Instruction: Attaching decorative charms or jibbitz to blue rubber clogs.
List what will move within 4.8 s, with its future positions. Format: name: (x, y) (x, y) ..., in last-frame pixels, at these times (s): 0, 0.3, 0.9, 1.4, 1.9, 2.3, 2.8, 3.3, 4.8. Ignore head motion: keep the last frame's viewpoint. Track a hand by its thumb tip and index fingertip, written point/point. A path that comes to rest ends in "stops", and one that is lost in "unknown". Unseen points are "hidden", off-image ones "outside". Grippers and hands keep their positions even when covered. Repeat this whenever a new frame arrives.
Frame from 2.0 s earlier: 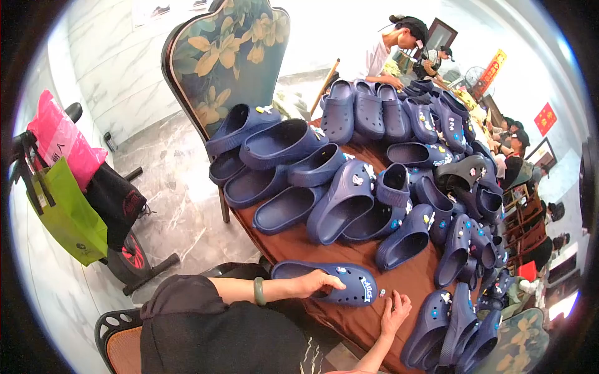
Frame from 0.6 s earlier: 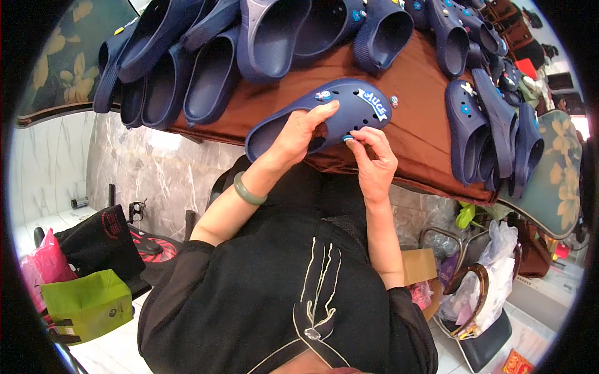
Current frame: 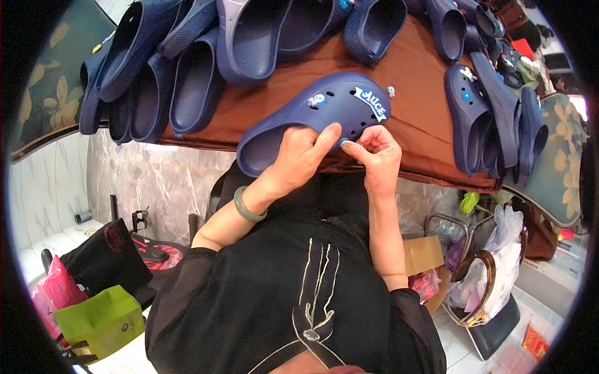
navy clog with Alice banner: (314, 118) (314, 112) (313, 109) (312, 111) (312, 112) (314, 112) (311, 114) (308, 116) (437, 90)
small blue charm: (344, 142) (340, 132) (342, 129) (341, 129) (342, 130) (344, 131) (346, 128) (343, 128) hidden
round blue and pink charm: (390, 92) (390, 92) (390, 91) (364, 122) (360, 114) (358, 112) (359, 112) (355, 113) hidden
left hand: (337, 127)/(334, 139) (346, 134)/(336, 126) (344, 131)/(338, 116) (346, 135)/(341, 118) (344, 136)/(340, 122) (345, 137)/(338, 127) (347, 131)/(345, 116) (349, 133)/(349, 113) (353, 113)/(354, 113)
right hand: (345, 140)/(361, 140) (340, 132)/(354, 133) (390, 94)/(393, 89) (361, 128)/(369, 114) (367, 133)/(368, 109) (364, 134)/(366, 109) (373, 127)/(366, 108) (369, 131)/(362, 108) (452, 113)/(462, 105)

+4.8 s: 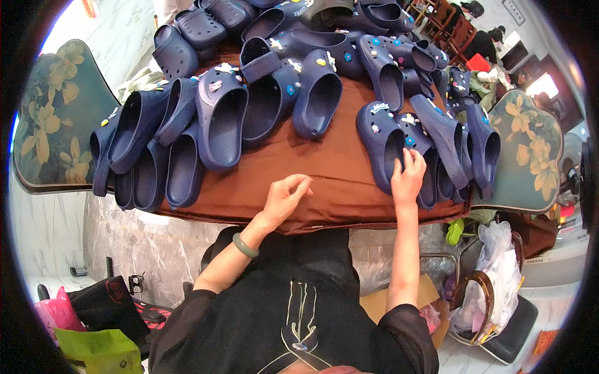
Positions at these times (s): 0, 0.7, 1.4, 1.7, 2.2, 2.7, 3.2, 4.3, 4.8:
navy clog with white and yellow charms: (317, 93) (317, 93) (324, 94) (309, 165) (288, 181) (286, 183) (287, 184) (274, 179) (269, 184)
white bunny charm: (330, 61) (330, 61) (345, 65) (341, 141) (332, 158) (333, 152) (338, 146) (326, 163) (326, 163)
round yellow charm: (321, 63) (321, 63) (326, 69) (311, 139) (301, 156) (300, 156) (300, 156) (275, 153) (271, 154)
round blue and pink charm: hidden hidden (344, 90) (328, 175) (320, 192) (322, 192) (322, 191) (306, 182) (302, 183)
round yellow charm: hidden hidden (339, 99) (313, 185) (307, 201) (309, 201) (309, 201) (296, 195) (292, 197)
left hand: (308, 182)/(310, 182) (305, 185)/(307, 184) (328, 80)/(336, 88) (304, 158)/(312, 155) (308, 184)/(312, 171) (312, 185)/(314, 174) (313, 185)/(315, 175) (294, 181)/(295, 170) (291, 183)/(290, 172)
right hand: (399, 160)/(407, 150) (331, 163)/(338, 167) (330, 158)/(336, 163) (346, 153)/(345, 156) (321, 172)/(336, 136) (325, 156)/(338, 142) (340, 149)/(338, 146) (326, 158)/(329, 147) (273, 160)/(269, 152)

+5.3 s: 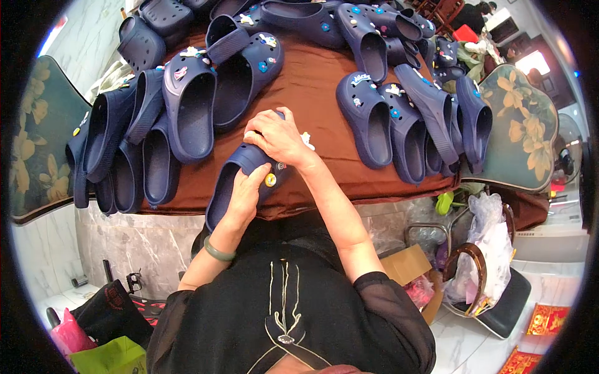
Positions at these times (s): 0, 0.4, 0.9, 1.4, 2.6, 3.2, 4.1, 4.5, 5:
white bunny charm: (307, 141) (307, 141) (307, 141) (307, 141) (307, 141) (307, 141) (307, 141) (296, 134) (267, 129)
round yellow charm: (277, 128) (302, 121) (312, 133) (312, 133) (312, 133) (312, 133) (312, 133) (312, 133) hidden
round blue and pink charm: (282, 165) (284, 165) (284, 164) hidden (316, 149) stops
round yellow charm: (271, 180) (271, 179) (271, 179) (270, 178) (272, 179) (275, 180) (330, 145) stops
left hand: (268, 165)/(266, 152) (269, 162)/(272, 149) (265, 158)/(272, 151) (264, 159)/(267, 152) (269, 167)/(269, 159) (268, 169)/(268, 160) (254, 163)/(255, 162) (255, 165)/(257, 161) (260, 169)/(259, 162)
right hand: (249, 140)/(248, 138) (298, 128)/(300, 119) (288, 166)/(289, 151) (279, 163)/(280, 155) (261, 189)/(286, 178) (269, 185)/(282, 177) (322, 145)/(330, 134) (303, 141)/(305, 132) (275, 142)/(276, 128)

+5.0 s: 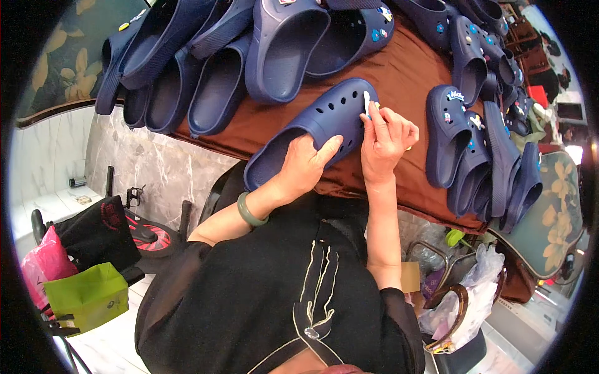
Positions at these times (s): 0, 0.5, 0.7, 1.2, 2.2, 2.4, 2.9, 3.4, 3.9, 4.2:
white bunny charm: (367, 103) (356, 98) (357, 95) (362, 106) (370, 110) (362, 107) (355, 120) (350, 118) (372, 109) (381, 105)
round yellow charm: hidden hidden hidden hidden (403, 118) (405, 119) (346, 107) (339, 107) (333, 103) (332, 102)
left hand: (338, 140)/(336, 130) (340, 141)/(335, 131) (340, 141)/(336, 133) (339, 147)/(336, 133) (338, 145)/(335, 130) (339, 145)/(335, 130) (343, 149)/(335, 143) (345, 152)/(335, 146) (348, 152)/(334, 153) (329, 136)/(330, 125)
right hand: (361, 117)/(370, 104) (366, 122)/(366, 104) (360, 116)/(361, 101) (362, 108)/(365, 86) (403, 119)/(406, 117) (406, 122)/(407, 118) (349, 108)/(354, 101) (343, 105)/(341, 100) (356, 120)/(342, 105) (331, 124)/(328, 101)

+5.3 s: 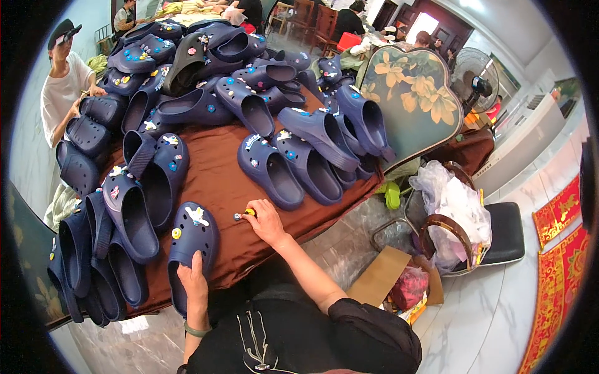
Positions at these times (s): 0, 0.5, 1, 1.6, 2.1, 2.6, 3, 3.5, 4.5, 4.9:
round blue and pink charm: (237, 217) (237, 217) (237, 217) (237, 217) (237, 217) (237, 217) (237, 217) (237, 217) (206, 243) (208, 239)
round yellow charm: (250, 212) (252, 209) (254, 206) (221, 235) (216, 245) (217, 246) (210, 253) (205, 250) (202, 256) (207, 253)
left hand: (197, 253)/(194, 243) (196, 251)/(195, 242) (197, 249)/(206, 255) (191, 248)/(203, 241) (193, 250)/(206, 254) (192, 251)/(206, 256) (193, 253)/(206, 256) (204, 251)/(202, 263) (201, 257)/(199, 271) (205, 254)/(204, 266)
right hand: (246, 215)/(250, 207) (249, 213)/(248, 205) (256, 210)/(249, 201) (221, 240)/(220, 233) (215, 251)/(214, 244) (215, 253)/(215, 245) (213, 262)/(210, 253) (225, 243)/(223, 237) (207, 242)/(211, 239) (216, 245)/(210, 237)

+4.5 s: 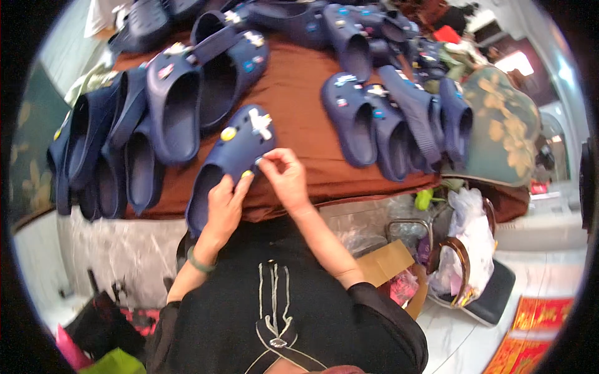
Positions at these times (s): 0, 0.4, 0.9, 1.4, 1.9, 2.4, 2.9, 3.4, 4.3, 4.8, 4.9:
navy clog with white and yellow charms: (230, 164) (238, 162) (234, 161) (236, 163) (237, 163) (237, 165) (237, 162) (246, 150) (389, 106) (398, 97) (397, 97)
white bunny charm: (260, 124) (268, 123) (266, 120) (271, 126) (270, 127) (271, 126) (268, 124) (254, 102) (389, 54) (374, 62) (373, 60)
round yellow charm: (228, 134) (237, 132) (234, 129) (237, 132) (236, 133) (238, 131) (236, 131) (220, 128) (374, 67) (368, 79) (367, 78)
round blue and pink charm: (258, 162) (264, 160) (261, 156) (263, 163) (263, 164) (261, 162) (262, 163) (255, 146) hidden hidden hidden
round yellow charm: (247, 175) (255, 173) (249, 169) (245, 172) (247, 176) (249, 173) (248, 173) (241, 167) (413, 88) (400, 77) (400, 76)
left hand: (248, 176)/(236, 190) (254, 175)/(244, 186) (251, 170)/(245, 175) (248, 173)/(241, 167) (250, 176)/(246, 165) (254, 174)/(249, 167) (253, 176)/(246, 169) (250, 166)/(250, 155) (285, 180)/(289, 173) (283, 184)/(286, 178) (283, 185)/(286, 179)
right hand: (260, 161)/(265, 160) (270, 169)/(268, 157) (262, 171)/(265, 157) (269, 168)/(272, 160) (264, 169)/(268, 167) (265, 173)/(269, 160) (267, 177)/(266, 158) (273, 184)/(290, 155) (410, 134)/(412, 119) (418, 111)/(421, 100) (416, 114)/(422, 100)

